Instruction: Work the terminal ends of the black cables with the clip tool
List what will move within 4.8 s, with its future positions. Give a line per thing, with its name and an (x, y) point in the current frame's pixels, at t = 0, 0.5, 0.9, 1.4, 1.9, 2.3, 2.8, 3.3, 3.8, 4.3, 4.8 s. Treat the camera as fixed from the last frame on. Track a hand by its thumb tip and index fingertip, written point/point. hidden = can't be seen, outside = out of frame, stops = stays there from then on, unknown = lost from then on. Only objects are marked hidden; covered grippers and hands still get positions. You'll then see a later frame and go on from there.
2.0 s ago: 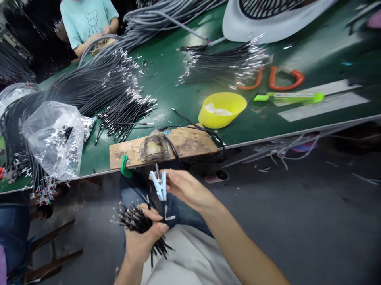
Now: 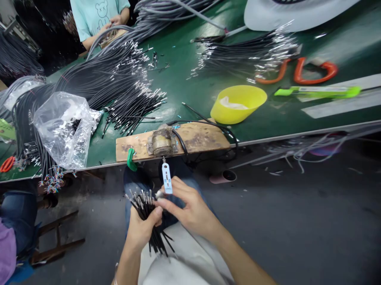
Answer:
bundle of short black cables: (150, 219) (154, 224) (154, 224) (150, 216) (149, 210) (148, 217) (155, 223) stops
left hand: (159, 207)/(160, 208) (161, 207)/(165, 213) (164, 209)/(168, 219) (167, 211)/(164, 211) (165, 202)/(165, 202) (164, 209)/(165, 208) (166, 214)/(165, 208) (161, 207)/(161, 213) (166, 210)/(164, 216) (165, 210)/(166, 221) (168, 210)/(162, 215)
right hand: (158, 198)/(156, 203) (164, 196)/(163, 205) (164, 202)/(169, 210) (170, 192)/(167, 193) (168, 162)/(158, 174) (181, 183)/(174, 196) (160, 199)/(160, 205) (165, 198)/(163, 208) (167, 197)/(170, 207) (170, 204)/(165, 201) (168, 199)/(170, 208)

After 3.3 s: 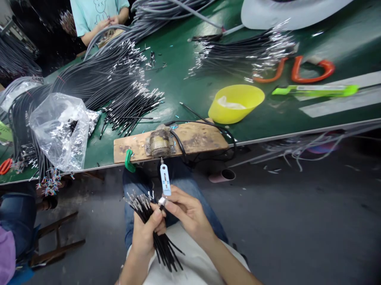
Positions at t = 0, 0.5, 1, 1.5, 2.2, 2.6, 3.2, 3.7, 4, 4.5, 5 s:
bundle of short black cables: (152, 226) (153, 224) (153, 227) (153, 224) (145, 216) (139, 217) (147, 219) (154, 229) (153, 226) (154, 226) (150, 218)
left hand: (159, 209)/(160, 215) (164, 212)/(163, 218) (163, 212)/(164, 223) (166, 211)/(160, 217) (162, 212)/(160, 212) (160, 209)/(157, 209) (165, 213)/(163, 212) (168, 222)/(168, 226) (165, 212)/(161, 215) (163, 209)/(161, 214) (165, 209)/(165, 217)
right hand: (163, 200)/(161, 210) (165, 199)/(168, 209) (167, 206)/(162, 203) (166, 201)/(168, 210) (168, 203)/(164, 204) (160, 165)/(160, 179) (177, 192)/(176, 206) (159, 205)/(165, 212) (168, 199)/(172, 213) (166, 203)/(166, 208) (167, 202)/(166, 206)

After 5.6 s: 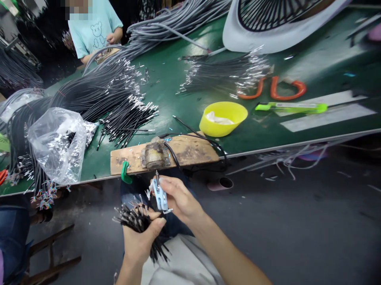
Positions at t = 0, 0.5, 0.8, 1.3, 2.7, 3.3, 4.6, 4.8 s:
bundle of short black cables: (143, 226) (147, 234) (150, 244) (150, 238) (150, 238) (152, 242) (136, 233) (140, 225)
left hand: (160, 218)/(159, 216) (164, 227)/(162, 228) (164, 231)/(169, 238) (168, 226)/(163, 230) (165, 223)/(162, 227) (166, 220)/(162, 232) (158, 223)/(155, 229) (158, 216)/(156, 217)
right hand: (158, 179)/(155, 191) (171, 211)/(177, 227) (164, 202)/(173, 219) (165, 214)/(167, 226) (164, 216)/(166, 204) (166, 221)/(165, 209) (162, 180)/(151, 188) (161, 178)/(155, 189)

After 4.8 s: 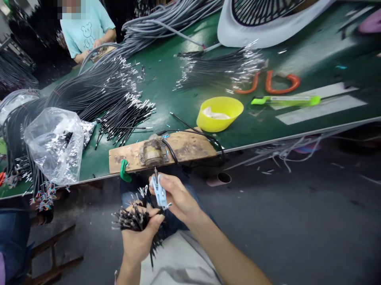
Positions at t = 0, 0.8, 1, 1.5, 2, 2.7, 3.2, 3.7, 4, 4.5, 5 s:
bundle of short black cables: (140, 222) (150, 236) (151, 237) (149, 236) (152, 238) (140, 233) (144, 227) (138, 225) (145, 225) (148, 232) (147, 231)
left hand: (157, 213)/(156, 214) (167, 224)/(163, 228) (165, 222)/(160, 227) (158, 217)/(157, 227) (162, 221)/(161, 232) (161, 225)/(156, 225) (162, 220)/(158, 218) (141, 203)/(141, 199) (145, 210)/(153, 212) (161, 220)/(159, 221) (158, 217)/(157, 218)
right hand: (160, 175)/(154, 186) (158, 212)/(162, 214) (160, 210)/(164, 225) (161, 212)/(157, 218) (159, 211)/(164, 221) (158, 177)/(156, 190) (169, 172)/(157, 187) (152, 253)/(146, 228) (162, 220)/(153, 221) (157, 210)/(158, 220) (158, 208)/(159, 214)

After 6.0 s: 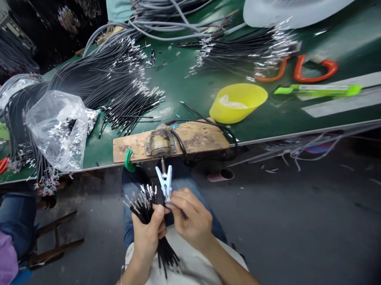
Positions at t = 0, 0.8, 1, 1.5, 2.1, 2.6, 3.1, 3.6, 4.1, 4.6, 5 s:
bundle of short black cables: (152, 222) (145, 213) (145, 215) (148, 223) (152, 224) (153, 223) (143, 217) (147, 213) (142, 215) stops
left hand: (162, 206)/(162, 215) (165, 204)/(160, 207) (164, 206)/(160, 208) (164, 210)/(165, 211) (161, 211)/(166, 217) (168, 211)/(165, 221) (163, 212)/(157, 211) (163, 201)/(158, 205) (147, 199)/(145, 192) (143, 198)/(135, 187) (147, 203)/(157, 202)
right hand: (170, 201)/(165, 208) (166, 163)/(158, 180) (180, 162)/(167, 180) (173, 193)/(175, 205) (166, 201)/(163, 210) (166, 201)/(169, 211) (169, 177)/(169, 185) (169, 164)/(156, 176) (152, 246)/(147, 207) (157, 208)/(147, 207) (156, 211)/(155, 209)

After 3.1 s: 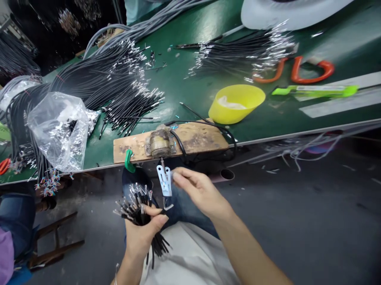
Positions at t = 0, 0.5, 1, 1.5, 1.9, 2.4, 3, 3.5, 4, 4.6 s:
bundle of short black cables: (143, 217) (147, 213) (142, 215) (145, 215) (143, 215) (143, 223) (150, 226) (144, 218) (143, 209) (144, 219)
left hand: (164, 212)/(157, 211) (163, 201)/(158, 205) (147, 199)/(145, 192) (143, 198)/(135, 187) (148, 203)/(157, 202) (155, 210)/(157, 214) (161, 212)/(161, 219) (168, 217)/(167, 218) (163, 205)/(162, 205) (159, 208)/(158, 198)
right hand: (169, 177)/(169, 185) (169, 165)/(155, 176) (153, 246)/(148, 207) (157, 208)/(148, 207) (156, 211)/(155, 209) (159, 199)/(158, 211) (159, 201)/(164, 213) (171, 204)/(168, 210) (166, 165)/(154, 170) (175, 187)/(171, 192)

